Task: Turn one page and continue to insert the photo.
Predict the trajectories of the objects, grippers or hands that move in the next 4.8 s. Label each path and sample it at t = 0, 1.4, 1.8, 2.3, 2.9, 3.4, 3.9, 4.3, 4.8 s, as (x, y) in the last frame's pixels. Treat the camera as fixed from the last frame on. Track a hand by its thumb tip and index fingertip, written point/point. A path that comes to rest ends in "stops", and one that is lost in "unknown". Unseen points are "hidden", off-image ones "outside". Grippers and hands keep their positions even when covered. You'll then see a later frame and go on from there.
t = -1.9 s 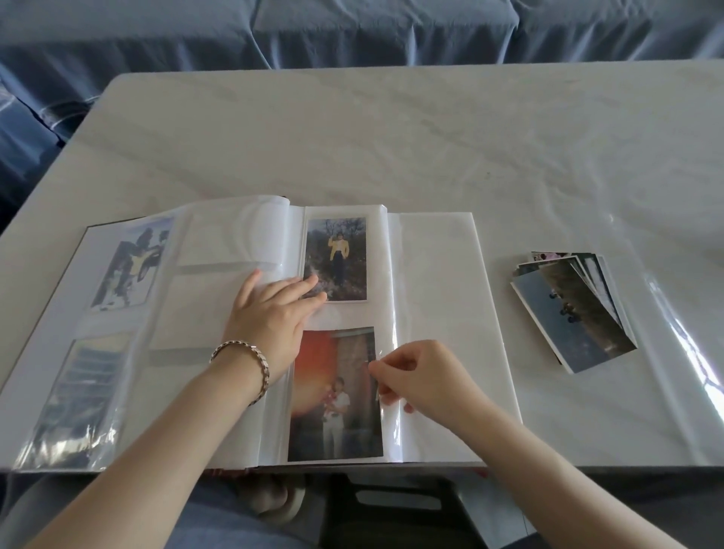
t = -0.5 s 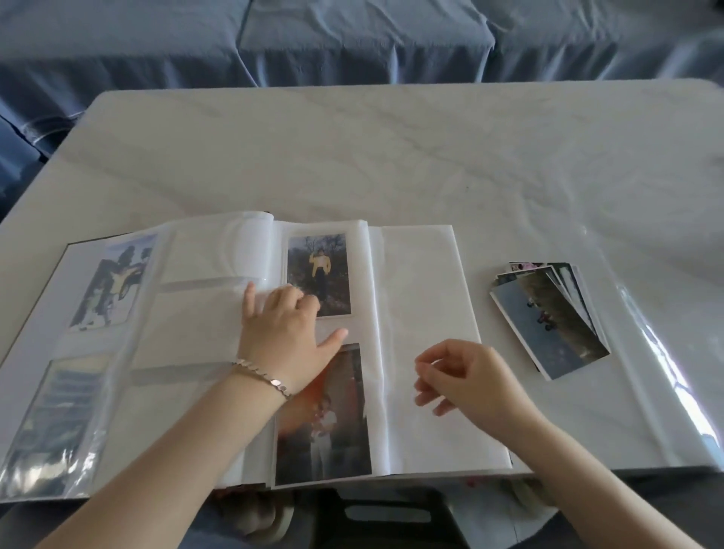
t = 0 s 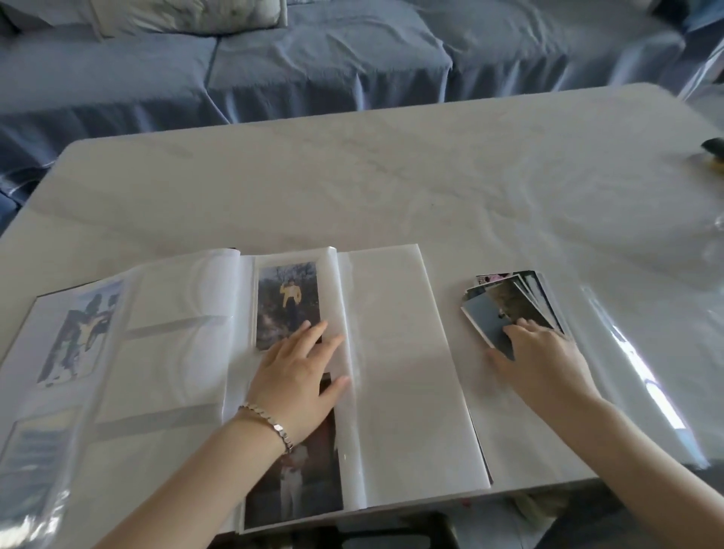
photo of people in a grassy field: (511, 320) (355, 342) (256, 351) (132, 289) (47, 310) (43, 312) (100, 311) (171, 297) (175, 292)
left hand: (348, 366)/(343, 319) (341, 331)/(340, 334) (258, 327)/(240, 307) (108, 316)/(93, 304) (22, 336)/outside (22, 338)/outside (62, 330)/(39, 304) (116, 309)/(115, 290) (146, 302)/(120, 292)
right hand: (484, 338)/(500, 336) (359, 370)/(356, 351) (304, 298)/(297, 310) (196, 329)/(194, 292) (164, 390)/(152, 346) (157, 390)/(156, 347) (166, 387)/(156, 346) (163, 388)/(156, 347) (189, 383)/(191, 346)

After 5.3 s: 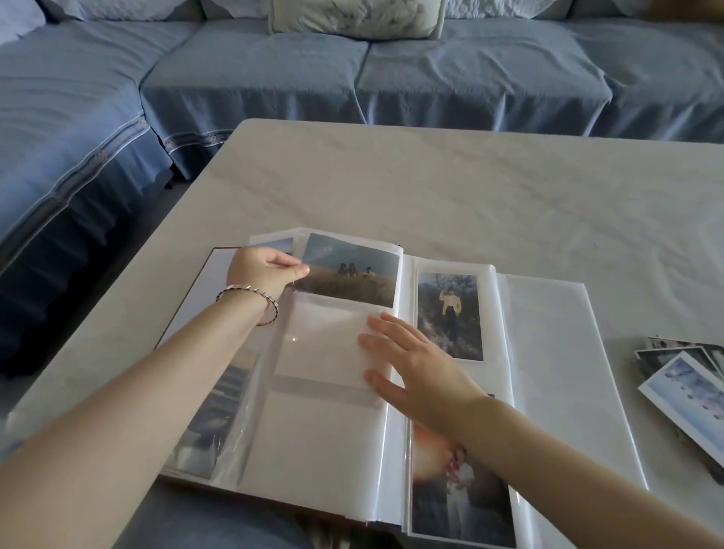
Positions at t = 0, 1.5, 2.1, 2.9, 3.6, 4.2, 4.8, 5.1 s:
white-bordered blue group photo: (690, 401) (690, 401) (690, 401) (670, 385) (516, 398) (409, 297) (256, 312) (229, 311)
left hand: (308, 268)/(303, 266) (356, 304)/(372, 282) (463, 357)/(469, 325) (503, 372)/(505, 357) (465, 335)/(487, 346) (390, 330)/(381, 314) (217, 320)/(201, 287) (192, 323)/(177, 292)
right hand: (364, 367)/(354, 329) (366, 368)/(356, 330) (599, 395)/(582, 377) (721, 410)/(714, 404) (560, 370)/(549, 322) (440, 312)/(435, 321) (366, 313)/(362, 276) (365, 315)/(362, 278)

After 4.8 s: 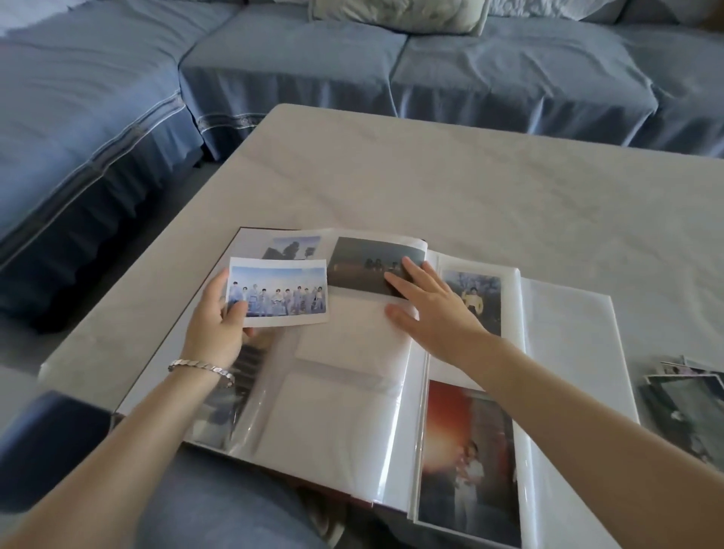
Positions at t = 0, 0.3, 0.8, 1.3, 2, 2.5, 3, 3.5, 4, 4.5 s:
white-bordered blue group photo: (277, 292) (251, 288) (254, 309) (318, 329) (346, 332) (355, 326) (356, 326) (355, 328) (349, 330) (349, 330)
left hand: (240, 295)/(228, 262) (216, 296)/(204, 265) (219, 313)/(217, 283) (269, 335)/(272, 314) (314, 332)/(296, 319) (313, 314)/(302, 316) (306, 319)/(306, 317) (306, 317)/(301, 313) (371, 353)/(386, 315) (444, 373)/(450, 345)
right hand: (385, 303)/(384, 267) (384, 304)/(384, 268) (384, 305)/(384, 269) (386, 302)/(383, 269) (406, 286)/(384, 270) (411, 277)/(391, 263) (410, 280)/(390, 264) (409, 282)/(392, 264) (408, 285)/(390, 262) (548, 368)/(530, 352)

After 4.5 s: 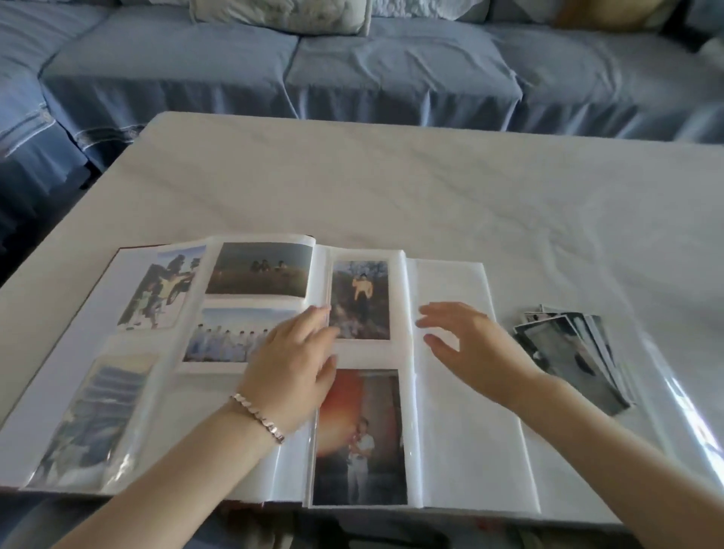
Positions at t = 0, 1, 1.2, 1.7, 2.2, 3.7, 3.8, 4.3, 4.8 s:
photo of people on a stone bridge: (571, 363) (559, 357) (450, 357) (361, 411) (269, 324) (93, 398) (104, 408) (120, 433) (189, 437)
left hand: (338, 359)/(343, 332) (407, 354)/(407, 347) (442, 344)/(444, 363) (353, 352)/(342, 354) (243, 348)/(234, 326) (57, 410)/(6, 364) (65, 418)/(28, 367) (65, 410)/(68, 378) (125, 424)/(119, 418)
right hand: (430, 336)/(416, 325) (569, 376)/(549, 344) (476, 413)/(447, 362) (381, 350)/(384, 367) (310, 336)/(297, 337) (251, 353)/(253, 300) stops

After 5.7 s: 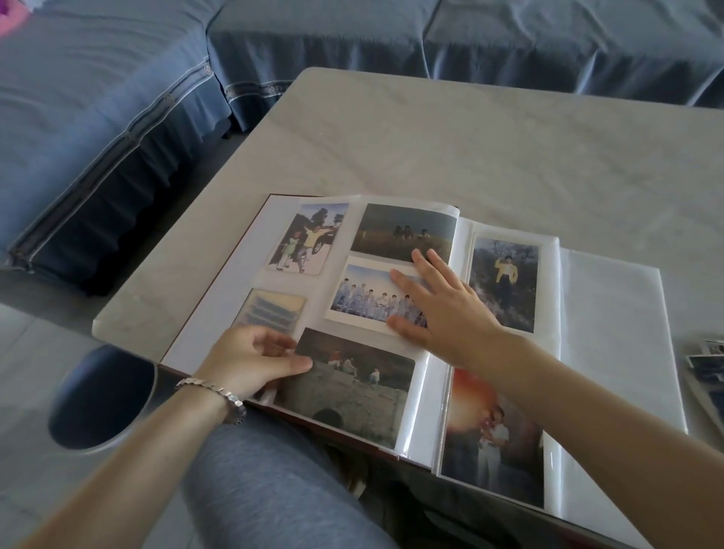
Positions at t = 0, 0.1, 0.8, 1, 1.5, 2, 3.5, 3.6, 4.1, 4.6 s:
photo of people on a stone bridge: (345, 387) (345, 387) (348, 388) (349, 389) (350, 390) (357, 390) (393, 387) stops
photo of a crowd in dark clothes: (708, 387) (708, 387) (708, 387) (708, 387) (708, 387) (708, 387) outside outside outside (695, 390)
fold-out plastic album page: (499, 346) (499, 346) (499, 346) (499, 346) (499, 346) (499, 346) (594, 360) (633, 371) (637, 382) (637, 382)
left hand: (313, 360)/(295, 345) (309, 360)/(292, 354) (310, 362)/(297, 365) (306, 361)/(292, 363) (300, 351)/(288, 361) (298, 346)/(281, 356) (620, 338)/(643, 285) (688, 352)/(677, 298) (615, 378)/(628, 377) (659, 351)/(634, 366)
right hand: (384, 315)/(389, 261) (384, 315)/(389, 261) (384, 314)/(389, 261) (384, 315)/(389, 262) (387, 315)/(390, 261) (393, 312)/(395, 259) (714, 393)/(710, 366) (722, 410)/outside outside (715, 416)/(697, 414)

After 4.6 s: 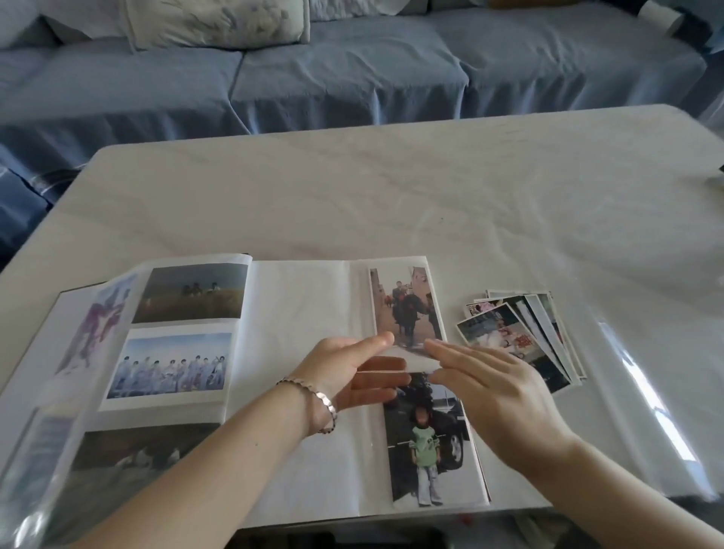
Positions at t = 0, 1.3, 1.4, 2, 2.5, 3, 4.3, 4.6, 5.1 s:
photo of a crowd in dark clothes: (424, 357) (399, 267) (398, 267) (386, 295) (323, 292) (321, 296) (298, 295) stops
left hand: (395, 334)/(398, 350) (277, 329)/(264, 296) (277, 330)/(264, 297) (277, 332)/(263, 302) (277, 329)/(264, 297) (280, 330)/(263, 296) (280, 331)/(265, 295) (278, 329)/(265, 294) (275, 326)/(268, 296)
right hand: (434, 373)/(433, 375) (433, 278)/(434, 283) (432, 275)/(435, 283) (414, 303)/(416, 307) (352, 294)/(357, 298) (366, 295)/(366, 284) (347, 304)/(344, 309) (351, 299)/(349, 296) (456, 345)/(478, 320)

